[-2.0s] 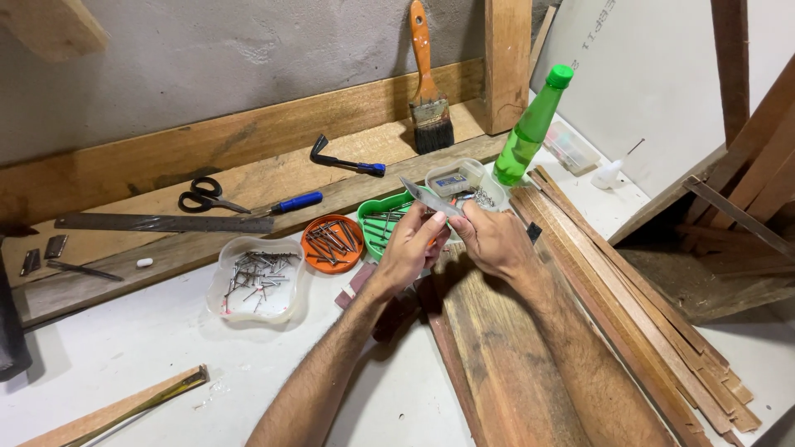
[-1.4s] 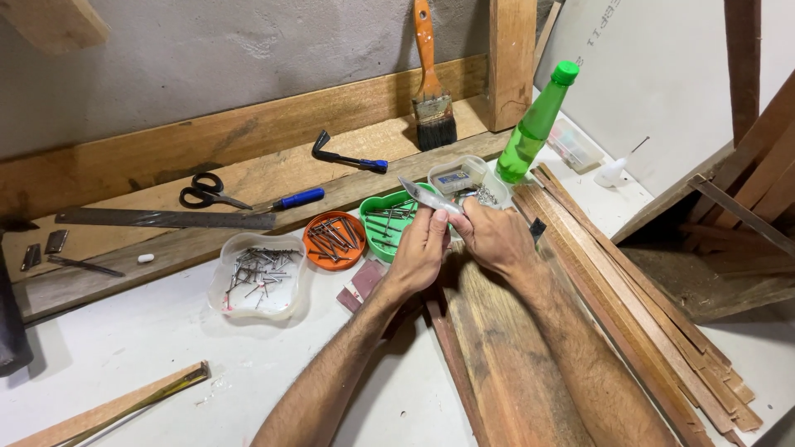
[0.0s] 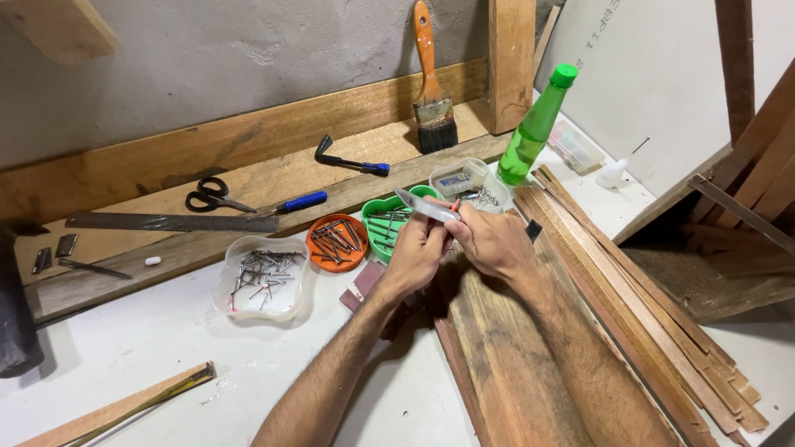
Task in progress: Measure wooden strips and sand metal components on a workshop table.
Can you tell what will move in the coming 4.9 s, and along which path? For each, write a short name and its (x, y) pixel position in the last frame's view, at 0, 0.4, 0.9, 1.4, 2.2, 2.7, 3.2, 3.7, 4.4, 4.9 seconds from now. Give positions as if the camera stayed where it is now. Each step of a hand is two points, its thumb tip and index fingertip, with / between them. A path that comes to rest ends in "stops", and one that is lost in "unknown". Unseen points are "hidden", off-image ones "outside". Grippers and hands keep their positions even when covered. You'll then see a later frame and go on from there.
knife with black and green handle: (455, 216) (454, 215) (454, 215) (466, 208) (366, 304) (315, 320) (323, 294) (368, 248) (397, 234) (394, 240)
left hand: (446, 220)/(453, 209) (440, 223)/(453, 216) (442, 220)/(451, 221) (449, 220)/(455, 216) (353, 308)/(363, 282) (256, 365)/(292, 342) (291, 307)/(310, 297) (336, 257)/(359, 268) (370, 239)/(382, 241) (373, 238)/(375, 271)
right hand: (449, 223)/(464, 221) (450, 224)/(463, 221) (447, 221)/(467, 223) (464, 210)/(477, 217) (357, 323)/(356, 276) (299, 339)/(332, 317) (310, 306)/(343, 296) (358, 256)/(385, 250) (385, 242)/(409, 236) (382, 245)/(407, 242)

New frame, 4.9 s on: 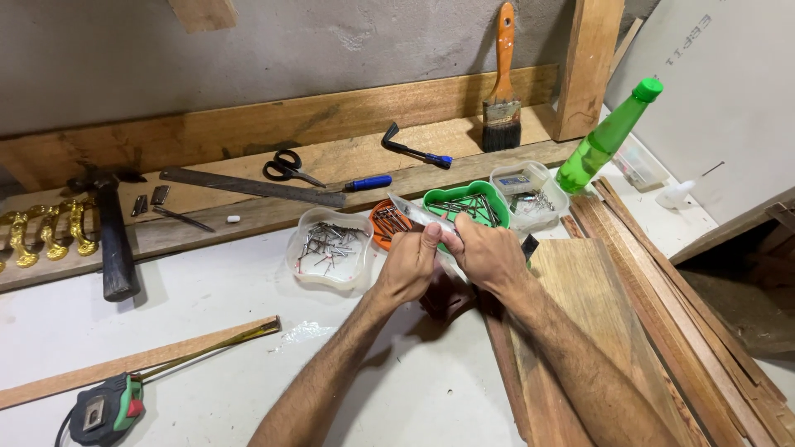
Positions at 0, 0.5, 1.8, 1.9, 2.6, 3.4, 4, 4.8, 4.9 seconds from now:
knife with black and green handle: (452, 230) (478, 200) (501, 184) (515, 184) (545, 187) (511, 178) (366, 157) (371, 169) (371, 169)
orange pencil: hidden hidden hidden (414, 269) (439, 252) (434, 245) (314, 235) (290, 257) (279, 267)
left hand: (436, 224)/(430, 256) (441, 215)/(451, 238) (442, 219)/(440, 255) (429, 215)/(430, 253) (459, 207)/(473, 213) (464, 194)/(475, 204) (335, 176)/(344, 186) (304, 201)/(315, 205) (291, 217)/(305, 220)
right hand: (440, 232)/(464, 233) (465, 207)/(484, 214) (483, 199)/(501, 211) (511, 188)/(522, 203) (528, 188)/(549, 183) (501, 184)/(513, 174) (359, 169)/(363, 158) (320, 199)/(311, 189) (309, 212)/(302, 197)

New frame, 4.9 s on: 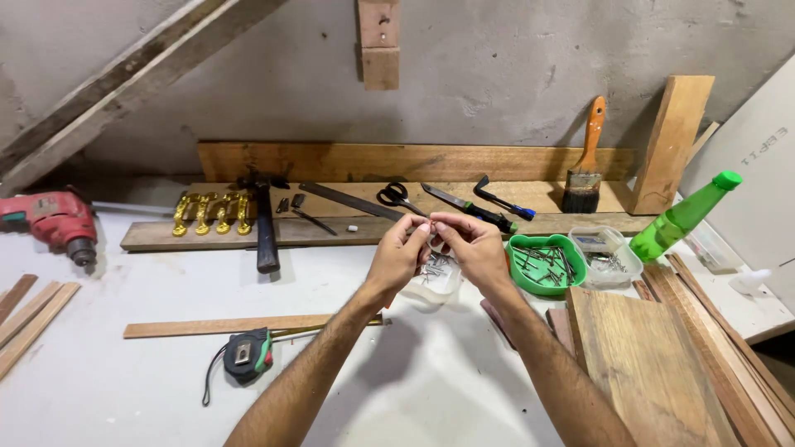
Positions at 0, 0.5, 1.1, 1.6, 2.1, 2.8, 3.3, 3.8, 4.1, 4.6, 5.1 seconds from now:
orange pencil: (407, 264) (302, 324) (325, 310) (389, 294) (361, 313) (394, 314) (399, 313) (392, 318) (389, 307) (356, 290) (367, 284)
black and green tape measure: (247, 354) (247, 354) (247, 354) (247, 353) (246, 353) (302, 319) (278, 324) (256, 327) (257, 325) stops
thin wooden strip: (251, 324) (251, 324) (251, 324) (251, 324) (251, 331) (268, 329) (264, 329) (262, 323) (234, 325) stops
left hand: (426, 227)/(434, 231) (313, 277)/(326, 267) (278, 327)/(269, 297) (279, 354)/(281, 333) (276, 336)/(278, 336) (332, 324)/(324, 320) (303, 327)/(298, 329) (290, 331)/(277, 325) (289, 330)/(276, 325) (293, 327)/(277, 317) (284, 325)/(273, 320)
right hand: (439, 225)/(433, 214) (346, 297)/(344, 263) (306, 319)/(300, 307) (367, 294)/(370, 294) (336, 321)/(339, 311) (373, 334)/(377, 319) (382, 329)/(382, 321) (373, 336)/(376, 324) (365, 311)/(363, 295) (334, 301)/(334, 298) (344, 298)/(344, 291)

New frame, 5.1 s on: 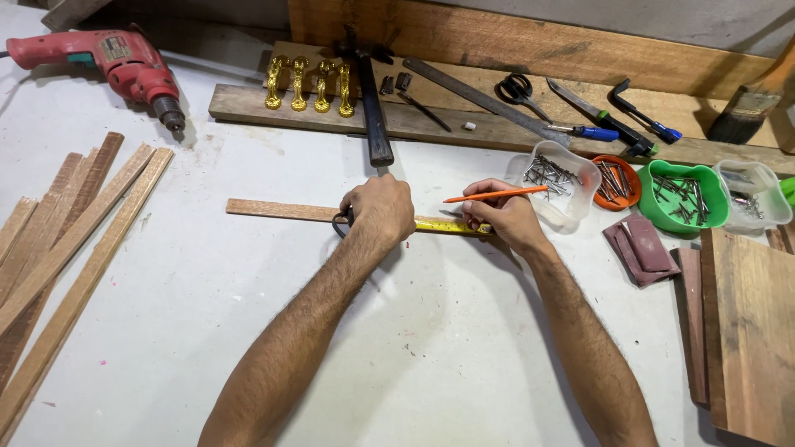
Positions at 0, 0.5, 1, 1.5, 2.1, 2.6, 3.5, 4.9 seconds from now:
orange pencil: (497, 194) (477, 192) (464, 195) (455, 187) (449, 191) (446, 193) stops
black and green tape measure: (374, 215) (373, 217) (372, 215) (354, 207) (363, 211) stops
right hand: (468, 204)/(466, 196) (451, 197)/(450, 203) (436, 206)/(434, 204) (426, 193)/(425, 197) (419, 203)/(419, 203) (418, 204)/(417, 203) stops

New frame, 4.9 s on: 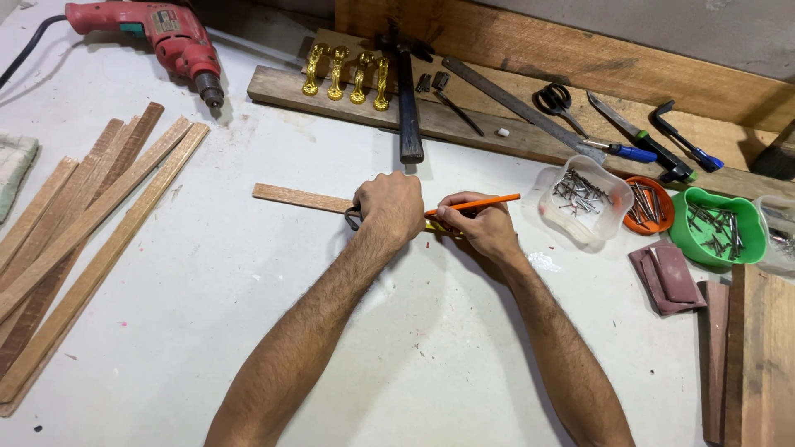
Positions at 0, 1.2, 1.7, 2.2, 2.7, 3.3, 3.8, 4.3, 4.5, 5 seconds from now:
orange pencil: (472, 205) (514, 187) (509, 255) (578, 283) (589, 260) (658, 293) (620, 181) (564, 128) (566, 124) (576, 120)
black and green tape measure: (383, 212) (378, 215) (412, 243) (544, 267) (557, 258) (622, 278) (612, 264) stops
steel ruler: (523, 108) (523, 108) (523, 108) (523, 108) (523, 108) (523, 108) (523, 108) (520, 104) (522, 105) (509, 94)
left hand: (416, 221)/(397, 207) (399, 220)/(401, 214) (449, 260)/(429, 218) (602, 290)/(579, 224) (601, 242)/(589, 203) (590, 277)/(576, 261) (555, 182)/(541, 172) (536, 133)/(542, 111) (527, 135)/(539, 113) (531, 120)/(553, 96)
right hand: (443, 212)/(440, 210) (488, 179)/(480, 178) (476, 247)/(474, 230) (542, 297)/(545, 250) (550, 288)/(567, 247) (613, 310)/(646, 269) (600, 177)/(614, 166) (574, 133)/(566, 111) (568, 124)/(562, 110) (572, 119)/(568, 102)

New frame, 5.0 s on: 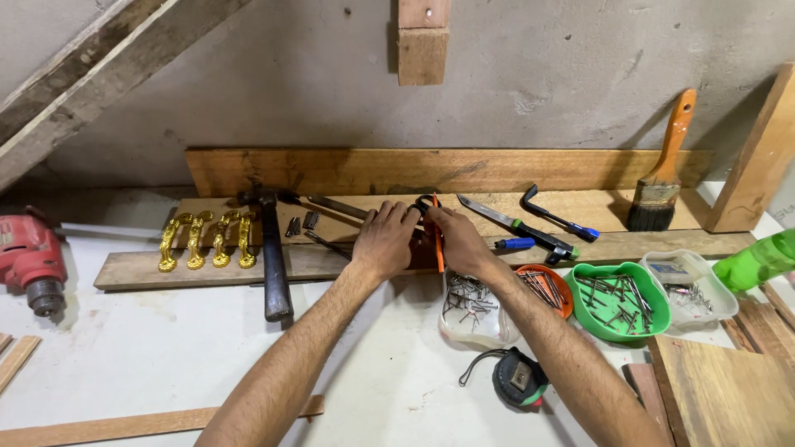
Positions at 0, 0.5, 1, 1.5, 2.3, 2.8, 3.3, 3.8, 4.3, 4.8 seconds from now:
orange pencil: (437, 233) (452, 225) (437, 273) (332, 376) (259, 361) (278, 350) (229, 368) (218, 378) (222, 379) (249, 317)
thin wooden strip: (149, 422) (149, 422) (149, 422) (166, 416) (148, 407) (149, 399) (147, 401) (154, 398) (154, 394) (131, 398)
steel ruler: (379, 219) (366, 218) (292, 352) outside outside outside outside outside outside outside
left hand: (400, 241)/(412, 215) (405, 236)/(412, 213) (347, 341)/(335, 312) outside/(201, 429) (201, 444)/(172, 420) outside/(157, 442) outside/(165, 428) outside/(170, 430) (183, 416)/(180, 387) (183, 401)/(197, 379)
right hand: (433, 233)/(424, 220) (444, 227)/(441, 218) (404, 280)/(417, 264) (305, 395)/(310, 375) (241, 368)/(236, 363) (253, 359)/(250, 351) (202, 381)/(205, 377) (205, 386)/(210, 376) (209, 385)/(214, 375) (223, 340)/(214, 332)

